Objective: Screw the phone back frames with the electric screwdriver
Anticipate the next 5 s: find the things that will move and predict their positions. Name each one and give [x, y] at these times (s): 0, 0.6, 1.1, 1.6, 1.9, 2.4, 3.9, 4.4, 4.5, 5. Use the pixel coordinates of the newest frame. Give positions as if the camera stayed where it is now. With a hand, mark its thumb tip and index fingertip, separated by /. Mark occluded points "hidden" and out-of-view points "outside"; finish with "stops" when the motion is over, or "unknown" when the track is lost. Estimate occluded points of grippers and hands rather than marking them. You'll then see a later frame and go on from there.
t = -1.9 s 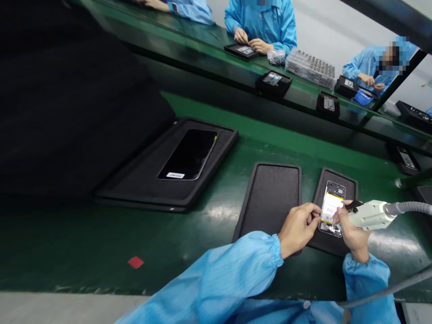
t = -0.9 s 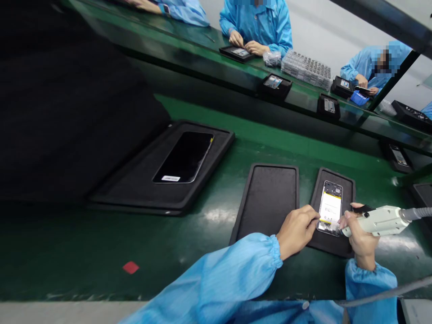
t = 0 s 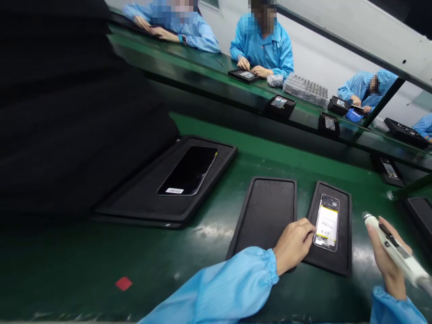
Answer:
white corded electric screwdriver: [395, 251] [385, 237] [385, 237] [385, 237] [385, 237] [378, 242] [375, 233] [371, 236] [371, 238] [366, 236]
left hand: [310, 235]/[318, 235] [311, 229]/[318, 230] [306, 222]/[309, 220] [307, 222]/[310, 220] [306, 221]/[309, 220] [308, 222]/[309, 223] [378, 248]/[380, 213] [377, 249]/[375, 222] [376, 250]/[375, 223] [330, 220]/[335, 213]
right hand: [369, 229]/[379, 220] [350, 236]/[350, 224] [326, 230]/[332, 218] [320, 223]/[330, 218] [360, 227]/[361, 219] [383, 240]/[370, 224] unknown

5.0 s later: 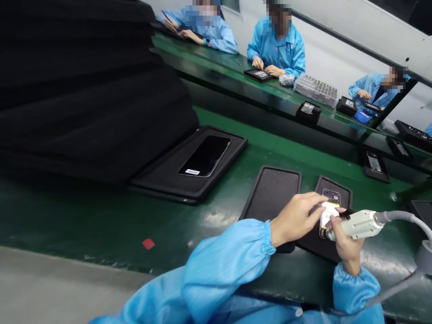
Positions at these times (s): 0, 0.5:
white corded electric screwdriver: [359, 225] [395, 238]
left hand: [326, 208]/[331, 203] [327, 245]/[333, 241]
right hand: [333, 216]/[334, 222] [354, 222]/[360, 214]

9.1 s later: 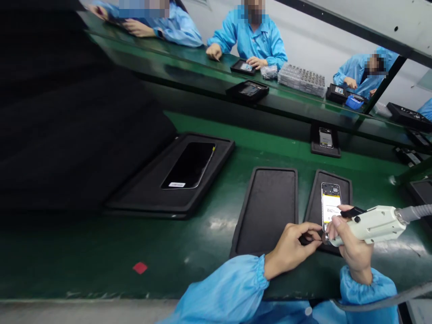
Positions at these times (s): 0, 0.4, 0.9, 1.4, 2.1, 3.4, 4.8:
white corded electric screwdriver: [373, 225] [377, 218] [374, 220] [377, 219] [363, 211] [361, 218] hidden
left hand: [321, 241]/[325, 232] [321, 242]/[320, 217] [319, 238]/[323, 216] [316, 240]/[319, 209] [309, 234]/[315, 206] [309, 233]/[315, 207] [307, 198]/[307, 189]
right hand: [334, 219]/[340, 203] [341, 210]/[348, 202] [333, 212]/[341, 202] [336, 211]/[344, 202] [332, 206]/[338, 202] [329, 211]/[334, 208] unknown

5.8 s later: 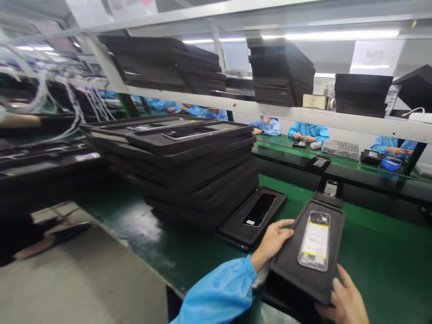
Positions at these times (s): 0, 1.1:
open-backed phone with white and yellow battery: [315, 240] [235, 200]
black foam tray: [311, 250] [259, 212]
left hand: [293, 230]/[294, 222] [241, 197]/[251, 188]
right hand: [342, 282]/[339, 268] [254, 229]/[265, 222]

